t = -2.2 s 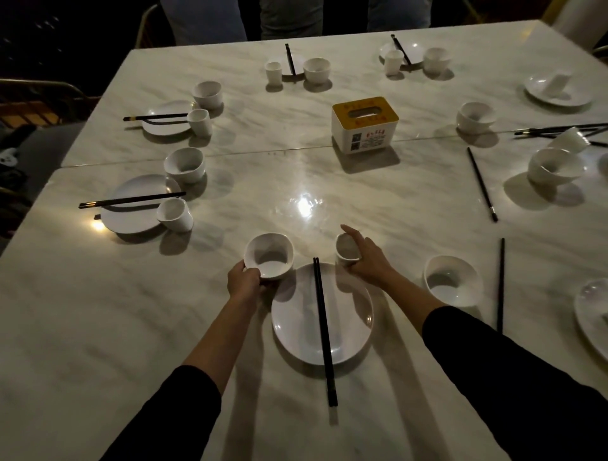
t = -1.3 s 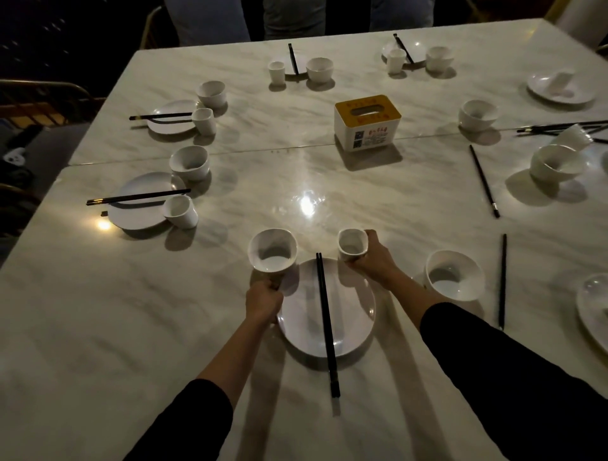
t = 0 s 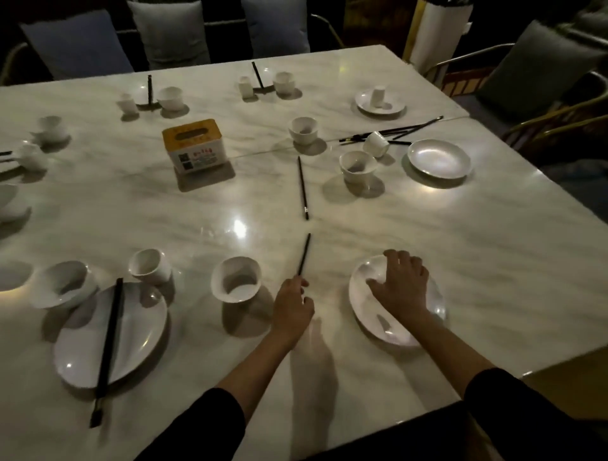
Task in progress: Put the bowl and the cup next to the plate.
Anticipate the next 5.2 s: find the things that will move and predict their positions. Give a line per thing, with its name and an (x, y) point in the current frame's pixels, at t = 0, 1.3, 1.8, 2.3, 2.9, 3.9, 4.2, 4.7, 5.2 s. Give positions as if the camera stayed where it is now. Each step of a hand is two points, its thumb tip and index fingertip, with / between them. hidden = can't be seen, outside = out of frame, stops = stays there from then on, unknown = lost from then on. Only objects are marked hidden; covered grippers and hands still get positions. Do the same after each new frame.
white plate: (395, 299) (339, 279) stops
black chopstick: (299, 273) (298, 266) (292, 247) (300, 244) (335, 280) (343, 289) stops
black chopstick: (303, 188) (303, 188) (303, 187) (303, 193) (349, 273) (345, 289) stops
left hand: (306, 299)/(307, 286) (288, 289)/(281, 285) (291, 260)/(288, 263) (302, 248)/(300, 248) (335, 281)/(338, 280) (342, 290)/(341, 285) (342, 290)/(341, 286) (343, 292)/(342, 287) (326, 284)/(323, 277)
right hand: (373, 278)/(388, 257) (356, 234)/(349, 210) (308, 191)/(307, 182) (306, 193)/(308, 187) (350, 272)/(354, 277) (353, 289)/(347, 285) (353, 292)/(347, 288) (352, 294)/(347, 290) (352, 277)/(351, 272)

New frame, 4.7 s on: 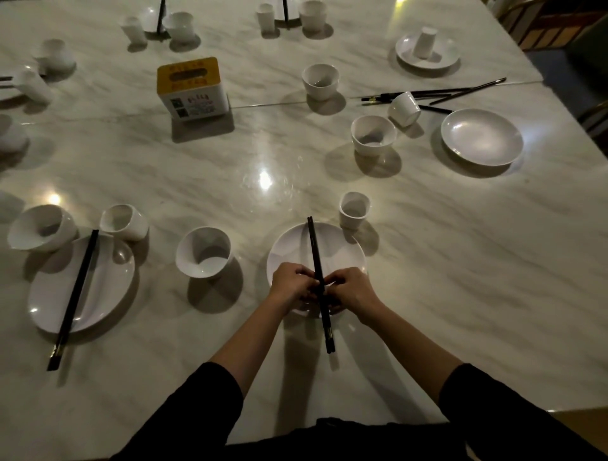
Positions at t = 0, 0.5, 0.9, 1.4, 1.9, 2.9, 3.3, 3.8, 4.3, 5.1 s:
small white cup: (353, 210) (353, 210) (353, 210) (353, 210) (345, 211) (309, 213) (309, 212) (304, 209) (305, 209) (310, 206)
white bowl: (203, 253) (203, 253) (203, 253) (203, 253) (203, 253) (204, 253) (210, 237) (226, 220) stops
black chopstick: (319, 284) (318, 285) (318, 286) (282, 286) stops
black chopstick: (323, 284) (322, 285) (321, 286) (286, 286) stops
left hand: (317, 285)/(318, 279) (300, 273)/(299, 264) (313, 272)/(312, 261) (302, 268)/(302, 259) (263, 273)/(267, 276) (232, 286)/(236, 286) (210, 258)/(208, 256) (231, 239)/(221, 231) (233, 270)/(232, 270) (235, 263)/(234, 263)
right hand: (326, 289)/(323, 283) (330, 271)/(331, 264) (322, 275)/(324, 264) (328, 270)/(330, 261) (341, 228)/(351, 195) (307, 228)/(314, 198) (307, 228)/(313, 198) (301, 224)/(308, 195) (311, 227)/(309, 195) (320, 225)/(314, 187)

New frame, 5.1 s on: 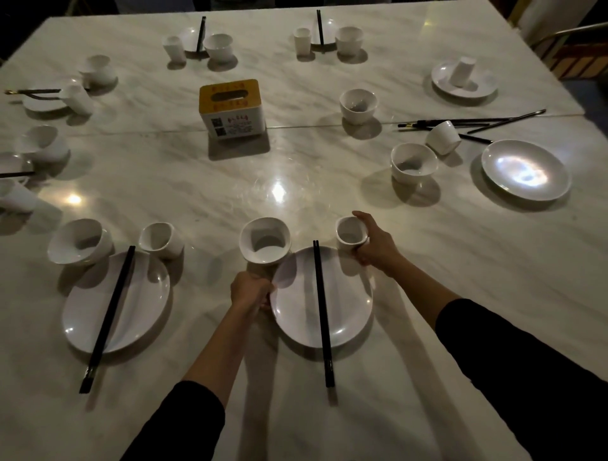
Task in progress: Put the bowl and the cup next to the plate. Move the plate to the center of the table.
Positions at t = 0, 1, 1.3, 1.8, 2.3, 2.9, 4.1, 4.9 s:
left hand: (271, 290)/(271, 290) (281, 275)/(275, 266) (274, 286)/(268, 268) (299, 287)/(286, 288) (531, 287)/(506, 249) (597, 257)/(571, 216) outside/(585, 190) (572, 137)/(550, 126)
right hand: (362, 255)/(356, 215) (354, 252)/(355, 212) (351, 252)/(355, 212) (378, 273)/(391, 244) (551, 288)/(558, 258) outside outside outside/(587, 95)

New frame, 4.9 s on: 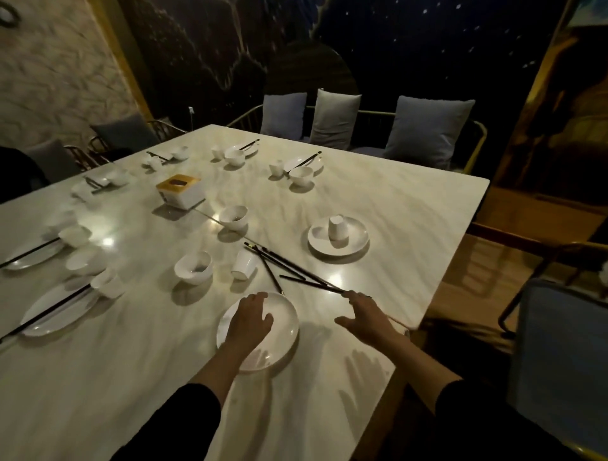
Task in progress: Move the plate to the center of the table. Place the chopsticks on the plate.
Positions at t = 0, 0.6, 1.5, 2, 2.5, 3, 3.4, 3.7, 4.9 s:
white plate: (338, 238) (338, 238) (338, 238) (338, 238) (338, 238) (336, 247) (336, 245) (329, 240) (332, 251)
small white cup: (337, 228) (337, 228) (337, 228) (337, 228) (337, 228) (337, 227) (332, 192) (330, 188) (324, 194)
white bowl: (234, 218) (234, 218) (234, 218) (234, 218) (234, 218) (234, 218) (234, 218) (234, 218) (275, 213)
black chopstick: (321, 287) (319, 287) (364, 242) (351, 233) stops
black chopstick: (299, 269) (299, 269) (297, 266) (306, 216) (329, 251) stops
left hand: (268, 316)/(265, 296) (267, 270)/(268, 256) (303, 259)/(302, 259) (309, 204)/(307, 203) (325, 237)/(324, 234) (320, 250)/(313, 250) (319, 244)/(313, 242) (313, 239)/(310, 238) (289, 215)/(289, 223)
right hand: (336, 318)/(344, 293) (324, 285)/(324, 279) (367, 229)/(368, 228) (354, 219)/(356, 219) (343, 218)/(339, 212) (330, 227)/(321, 226) (331, 182)/(326, 194) (329, 181)/(324, 190) (326, 199)/(318, 188)

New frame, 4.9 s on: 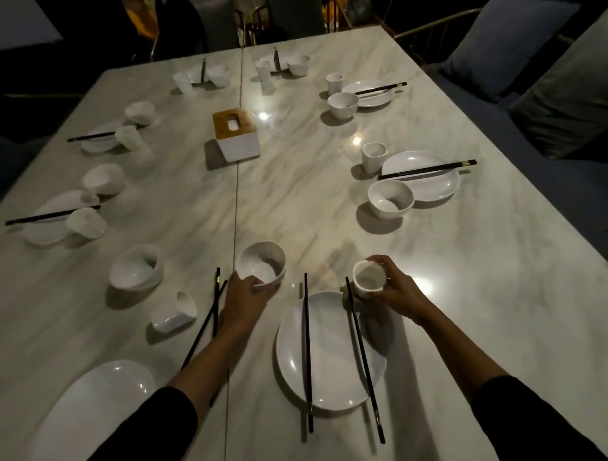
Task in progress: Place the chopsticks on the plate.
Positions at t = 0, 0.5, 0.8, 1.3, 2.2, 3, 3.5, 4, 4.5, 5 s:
small white cup: (369, 279) (363, 288) (362, 298) (362, 300) (362, 300) (362, 300) (362, 300) (362, 300) (361, 302) (356, 306)
white bowl: (261, 264) (271, 299) (269, 311) stops
black chopstick: (365, 359) (365, 359) (365, 359) (361, 372) (341, 386) (340, 400) (342, 413) (332, 432) stops
black chopstick: (308, 353) (308, 353) (308, 353) (313, 368) (336, 390) (335, 402) (337, 416) (327, 431) stops
left hand: (280, 282)/(269, 293) (287, 319)/(277, 330) (276, 341)/(271, 326) (317, 383)/(311, 376) (333, 400)/(336, 394) (332, 402)/(334, 383) (334, 406)/(336, 390) (272, 356)/(267, 350) (269, 332)/(255, 314) (263, 337)/(254, 315)
right hand: (360, 294)/(368, 263) (362, 308)/(362, 269) (363, 321)/(366, 272) (354, 373)/(359, 367) (341, 378)/(342, 370) (339, 378)/(341, 370) (340, 384)/(341, 373) (376, 333)/(387, 323) (353, 322)/(365, 282) (351, 323)/(365, 288)

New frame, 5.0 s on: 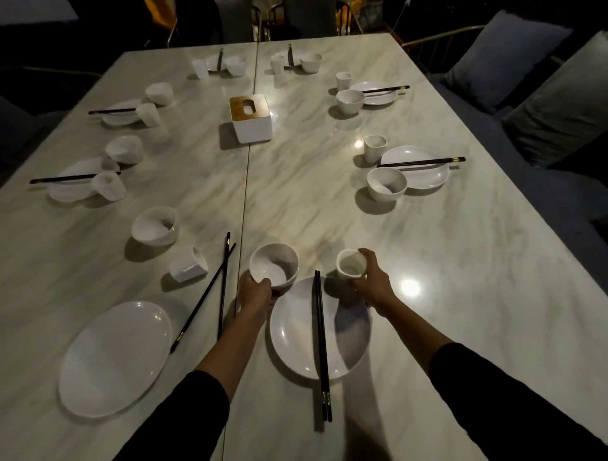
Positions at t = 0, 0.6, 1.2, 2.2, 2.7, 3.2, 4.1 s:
left hand: (269, 286)/(261, 270) (278, 293)/(270, 278) (273, 314)/(280, 309) (258, 289)/(256, 274) (287, 318)/(285, 312) (316, 343)/(314, 326) (318, 348)/(315, 326)
right hand: (345, 278)/(359, 252) (342, 278)/(352, 249) (342, 278)/(350, 245) (350, 283)/(349, 250) (359, 301)/(367, 281) (326, 335)/(327, 321) (330, 335)/(327, 321)

